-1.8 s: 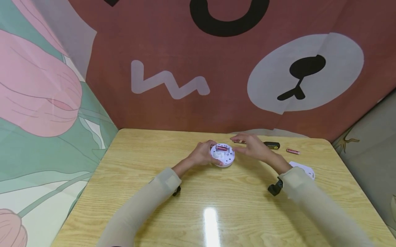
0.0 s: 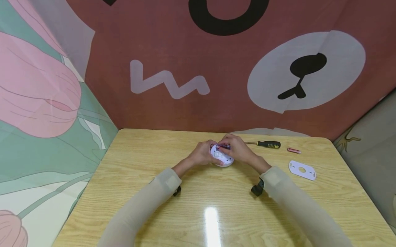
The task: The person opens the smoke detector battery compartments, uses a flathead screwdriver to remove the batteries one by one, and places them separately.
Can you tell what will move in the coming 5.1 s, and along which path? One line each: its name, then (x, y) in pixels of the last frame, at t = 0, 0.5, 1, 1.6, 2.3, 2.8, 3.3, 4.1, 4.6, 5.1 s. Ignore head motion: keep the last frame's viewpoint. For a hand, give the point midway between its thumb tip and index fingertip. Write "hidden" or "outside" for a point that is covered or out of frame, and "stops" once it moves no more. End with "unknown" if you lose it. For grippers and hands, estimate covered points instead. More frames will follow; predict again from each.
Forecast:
red battery: (223, 146) (223, 146) (224, 146) (225, 146) (231, 146) (239, 147) (248, 147) (264, 149) (276, 149) (287, 150)
right hand: (219, 148) (219, 148) (220, 147) (222, 147) (228, 147) (235, 147) (245, 148) (261, 149) (273, 150) (284, 151)

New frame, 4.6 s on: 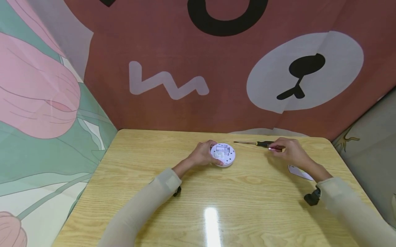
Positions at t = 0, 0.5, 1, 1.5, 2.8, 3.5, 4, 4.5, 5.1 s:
red battery: (275, 150) (286, 150) (293, 153) (297, 156) stops
right hand: (273, 151) (283, 151) (290, 153) (295, 157) (297, 156) (300, 157) (298, 163) (298, 169) (298, 170)

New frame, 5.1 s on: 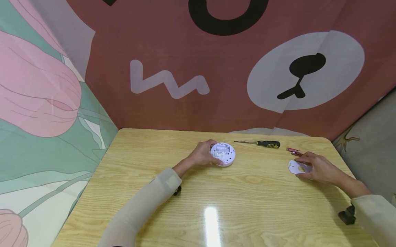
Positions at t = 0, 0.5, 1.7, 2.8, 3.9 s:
white mounting plate: (301, 169) (300, 169) (292, 163) (277, 154) (253, 151)
right hand: (298, 170) (298, 170) (291, 164) (275, 155) (252, 151)

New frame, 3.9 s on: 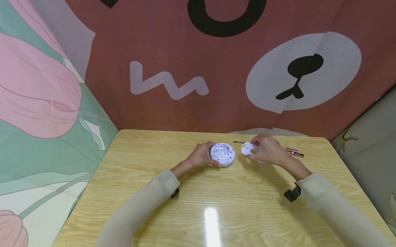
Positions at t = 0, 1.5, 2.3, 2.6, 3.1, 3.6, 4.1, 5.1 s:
white mounting plate: (252, 151) (228, 150) (222, 152) stops
right hand: (252, 151) (230, 150) (224, 154) (223, 153) (222, 153) (222, 152) (229, 145) (231, 152)

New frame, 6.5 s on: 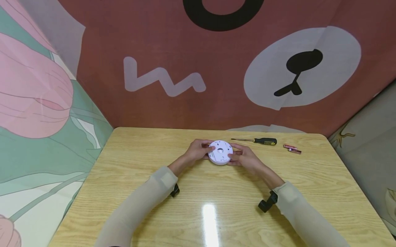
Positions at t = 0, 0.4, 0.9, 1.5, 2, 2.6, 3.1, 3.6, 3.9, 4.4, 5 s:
right hand: (230, 150) (230, 150) (229, 151) (228, 151) (228, 151) (229, 152) (227, 153) (227, 152) (227, 152) (228, 151) (232, 142)

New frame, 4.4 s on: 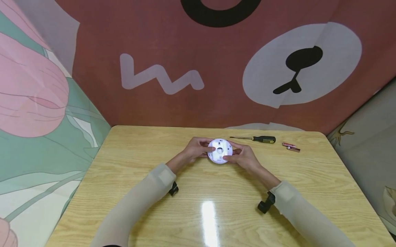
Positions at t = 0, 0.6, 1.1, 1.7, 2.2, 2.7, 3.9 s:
round white smoke detector: (220, 152) (220, 149) (223, 146) (224, 144) (223, 144) (222, 147) (219, 154)
left hand: (218, 146) (218, 142) (223, 143) (223, 142) (219, 139) (219, 144) (218, 155)
right hand: (226, 150) (231, 140) (230, 139) (229, 138) (228, 140) (228, 143) (223, 156)

